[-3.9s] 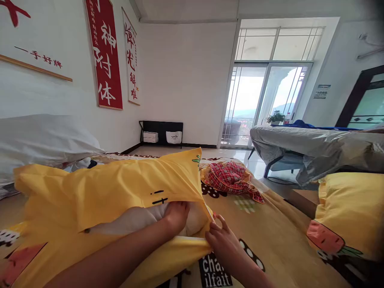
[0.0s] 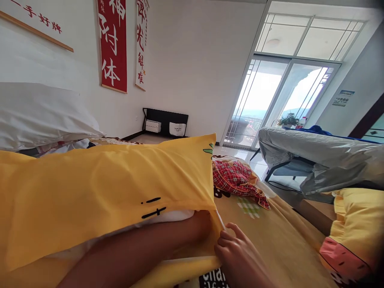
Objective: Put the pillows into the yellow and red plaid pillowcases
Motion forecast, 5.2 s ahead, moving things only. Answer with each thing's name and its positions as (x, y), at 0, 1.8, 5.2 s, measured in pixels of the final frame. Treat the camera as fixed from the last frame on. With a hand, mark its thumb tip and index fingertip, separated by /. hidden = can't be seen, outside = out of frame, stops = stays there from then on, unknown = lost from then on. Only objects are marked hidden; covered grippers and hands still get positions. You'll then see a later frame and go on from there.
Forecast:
yellow pillowcase: (114, 200) (148, 207) (179, 231)
right hand: (220, 251)/(217, 260) (207, 204)/(206, 211) unknown

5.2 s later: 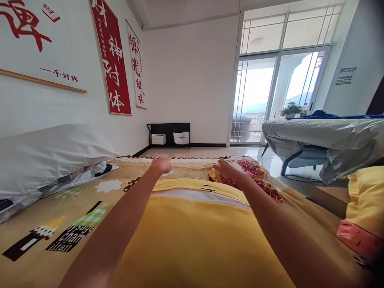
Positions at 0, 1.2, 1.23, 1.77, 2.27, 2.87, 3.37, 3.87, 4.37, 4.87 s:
yellow pillowcase: (195, 232) (200, 243) (201, 243) (195, 244) (186, 248) (187, 252) (191, 255) (192, 260) (195, 270) (195, 261)
white pillow: (198, 196) (200, 206) (202, 206) (185, 208) (187, 205) (188, 205) (194, 206) (191, 211) (197, 238) (198, 270)
left hand: (170, 167)/(170, 161) (170, 186)/(171, 188) (170, 186)/(171, 188) (167, 188)/(169, 189) (169, 202)/(168, 193) (164, 202)/(167, 194) (170, 214)/(176, 202) (187, 220)/(185, 219) (189, 252)/(178, 252) outside

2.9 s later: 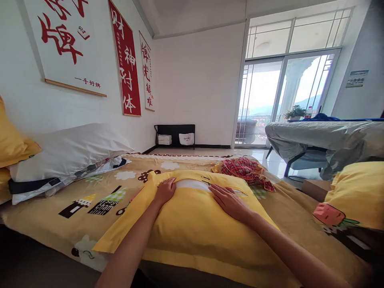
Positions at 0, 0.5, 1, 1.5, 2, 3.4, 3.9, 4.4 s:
yellow pillowcase: (192, 216) (195, 215) (196, 219) (198, 221) (198, 212) (205, 210) (206, 213) (202, 216)
white pillow: (193, 185) (198, 184) (196, 187) (200, 202) (200, 216) (204, 227) (209, 240) (203, 186)
left hand: (174, 183)/(176, 178) (180, 188)/(184, 182) (192, 192)/(191, 194) (194, 210)/(186, 212) (193, 238)/(184, 235) (156, 232)/(155, 235) (135, 211)/(136, 206) (142, 173)/(142, 181)
right hand: (214, 195)/(208, 188) (219, 198)/(221, 201) (215, 199)/(216, 202) (217, 221)/(222, 226) (217, 245)/(222, 240) (257, 227)/(264, 237) (288, 243)/(288, 221) (270, 179)/(266, 179)

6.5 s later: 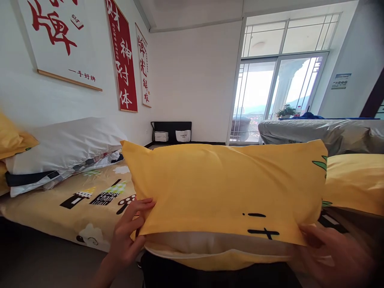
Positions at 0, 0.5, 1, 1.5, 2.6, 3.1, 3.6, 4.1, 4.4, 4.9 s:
yellow pillowcase: (225, 202) (224, 198) (224, 194) (225, 194) (225, 193) (224, 194) (223, 195) (224, 192) (217, 191) (218, 191)
white pillow: (219, 244) (241, 234) (238, 232) (239, 228) (244, 228) (248, 223) (268, 228) (228, 209) hidden hidden
left hand: (145, 228)/(151, 232) (161, 220)/(173, 207) (157, 212)/(170, 202) (160, 212)/(170, 196) (157, 212)/(159, 215) (150, 212)/(143, 218) (154, 213)/(148, 218) (155, 195)/(155, 196) (227, 215)/(224, 197) (212, 206)/(209, 209)
right hand: (292, 235)/(296, 235) (170, 262)/(166, 234) (157, 230)/(159, 229) (168, 223)/(163, 225) (170, 221)/(168, 224) (189, 214)/(187, 222) (220, 218)/(216, 225) (250, 214)/(248, 221) (243, 211)/(244, 221) (261, 214)/(261, 219)

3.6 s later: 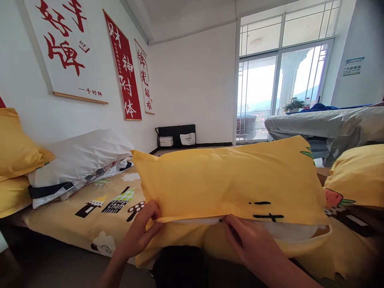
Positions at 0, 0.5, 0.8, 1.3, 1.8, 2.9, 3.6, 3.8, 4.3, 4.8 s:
yellow pillowcase: (229, 198) (230, 195) (223, 194) (224, 195) (222, 195) (215, 195) (215, 195) (214, 196) stops
white pillow: (279, 231) (235, 212) hidden hidden hidden hidden hidden hidden hidden hidden
left hand: (162, 219)/(156, 224) (161, 201)/(162, 202) (236, 219)/(230, 200) (220, 210)/(217, 213) (224, 207)/(220, 209) (255, 209)/(252, 213) (256, 210)/(257, 210) (278, 210)/(278, 211) (284, 208)/(279, 207) (296, 218)/(288, 216)
right hand: (227, 222)/(225, 230) (259, 217)/(258, 224) (252, 214)/(253, 224) (271, 216)/(272, 223) (261, 214)/(260, 221) (273, 223)/(269, 220) (296, 227)/(296, 228) (296, 231)/(294, 231) (300, 229)/(298, 229) (313, 220)/(317, 230)

